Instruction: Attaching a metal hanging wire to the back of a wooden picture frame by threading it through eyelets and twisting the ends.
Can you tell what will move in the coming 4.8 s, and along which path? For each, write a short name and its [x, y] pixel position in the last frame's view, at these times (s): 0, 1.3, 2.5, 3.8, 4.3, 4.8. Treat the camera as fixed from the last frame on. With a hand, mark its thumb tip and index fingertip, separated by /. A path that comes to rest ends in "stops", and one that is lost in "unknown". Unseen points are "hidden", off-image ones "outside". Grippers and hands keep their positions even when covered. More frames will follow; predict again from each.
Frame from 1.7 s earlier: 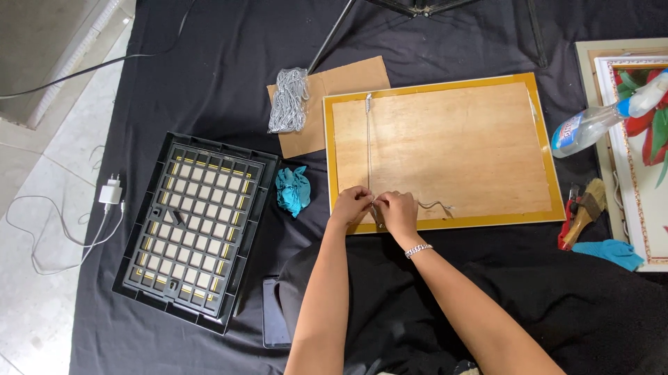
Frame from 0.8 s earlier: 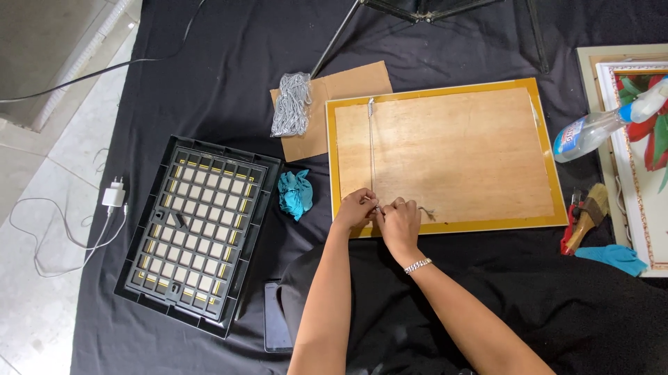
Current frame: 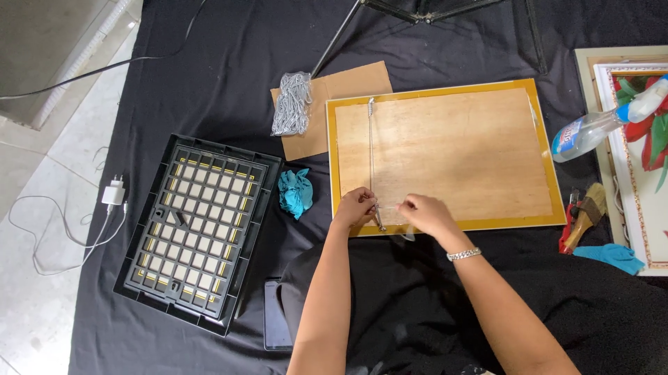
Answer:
right hand: [398, 209]/[404, 215] [379, 207]/[377, 205] [379, 210]/[377, 214] [382, 210]/[386, 206] [384, 210]/[380, 209] [373, 216]/[378, 214]

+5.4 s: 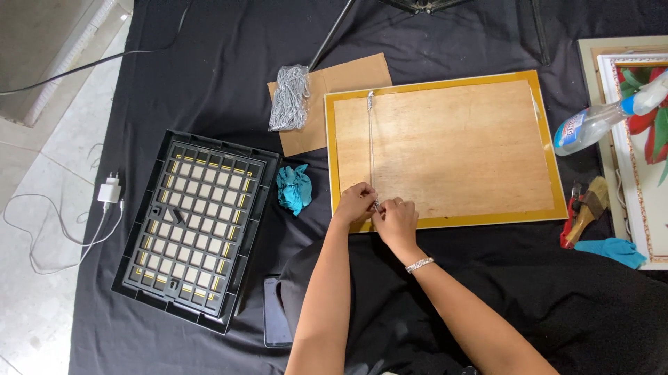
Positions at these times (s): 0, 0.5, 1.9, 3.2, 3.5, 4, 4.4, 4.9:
right hand: [376, 214]/[382, 214] [383, 213]/[385, 219] [378, 204]/[380, 206] [381, 210]/[382, 216] [397, 208]/[401, 219] [388, 211]/[386, 205] [383, 206]/[389, 203] [376, 212]/[381, 212]

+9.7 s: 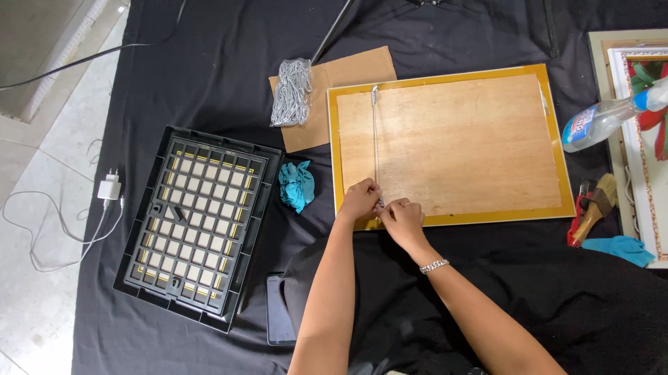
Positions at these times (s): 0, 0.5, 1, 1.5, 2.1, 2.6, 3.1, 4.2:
right hand: [381, 209]/[387, 219] [403, 206]/[404, 199] [392, 211]/[392, 208] [387, 206]/[385, 207] [377, 214]/[384, 213] [383, 209]/[386, 215] [386, 209]/[387, 221] [383, 210]/[388, 210]

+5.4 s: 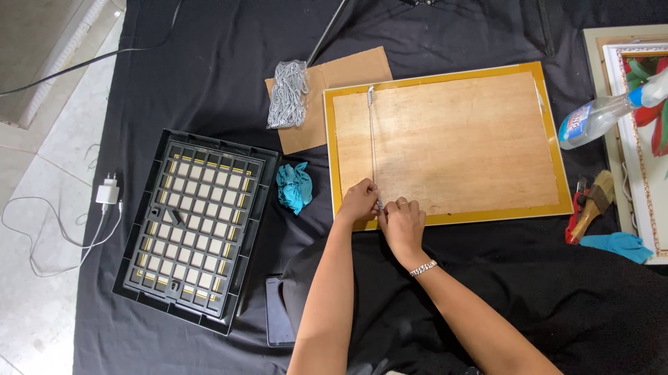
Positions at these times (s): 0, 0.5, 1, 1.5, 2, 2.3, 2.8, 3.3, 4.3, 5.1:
left hand: [380, 196]/[379, 194] [379, 195]/[379, 193] [377, 194]/[376, 192] [377, 194]/[377, 192] [380, 193]/[379, 192] [380, 194]/[379, 193] [378, 194]/[377, 193] [378, 192]/[377, 191] [371, 184]/[377, 186] [374, 191]/[371, 188]
right hand: [381, 208]/[389, 216] [396, 210]/[404, 212] [385, 211]/[389, 210] [382, 211]/[388, 210] [373, 220]/[383, 217] [374, 214]/[383, 215] [382, 211]/[388, 216] [398, 213]/[401, 212] [378, 207]/[380, 208] [379, 197]/[377, 196]

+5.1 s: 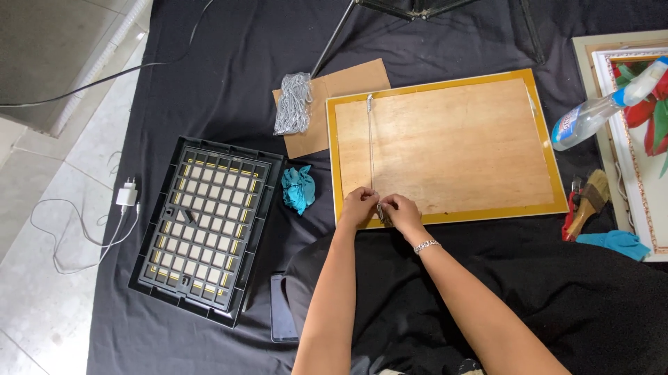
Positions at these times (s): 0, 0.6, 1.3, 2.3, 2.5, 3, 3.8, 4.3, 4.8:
silver hanging wire: [371, 162] [371, 160] [376, 155] [390, 162] [387, 166] [391, 166] [382, 171] stops
left hand: [378, 197]/[375, 195] [378, 196]/[375, 193] [363, 198]/[359, 190] [403, 242]/[401, 234] [408, 261]/[393, 246] [378, 214]/[378, 213] [391, 209]/[385, 204] stops
right hand: [383, 203]/[381, 203] [384, 203]/[380, 202] [390, 210]/[382, 203] [399, 220]/[390, 205] [397, 223]/[385, 211] [391, 225]/[389, 216] [389, 220]/[388, 220] [397, 218]/[396, 218] [395, 226]/[397, 221]

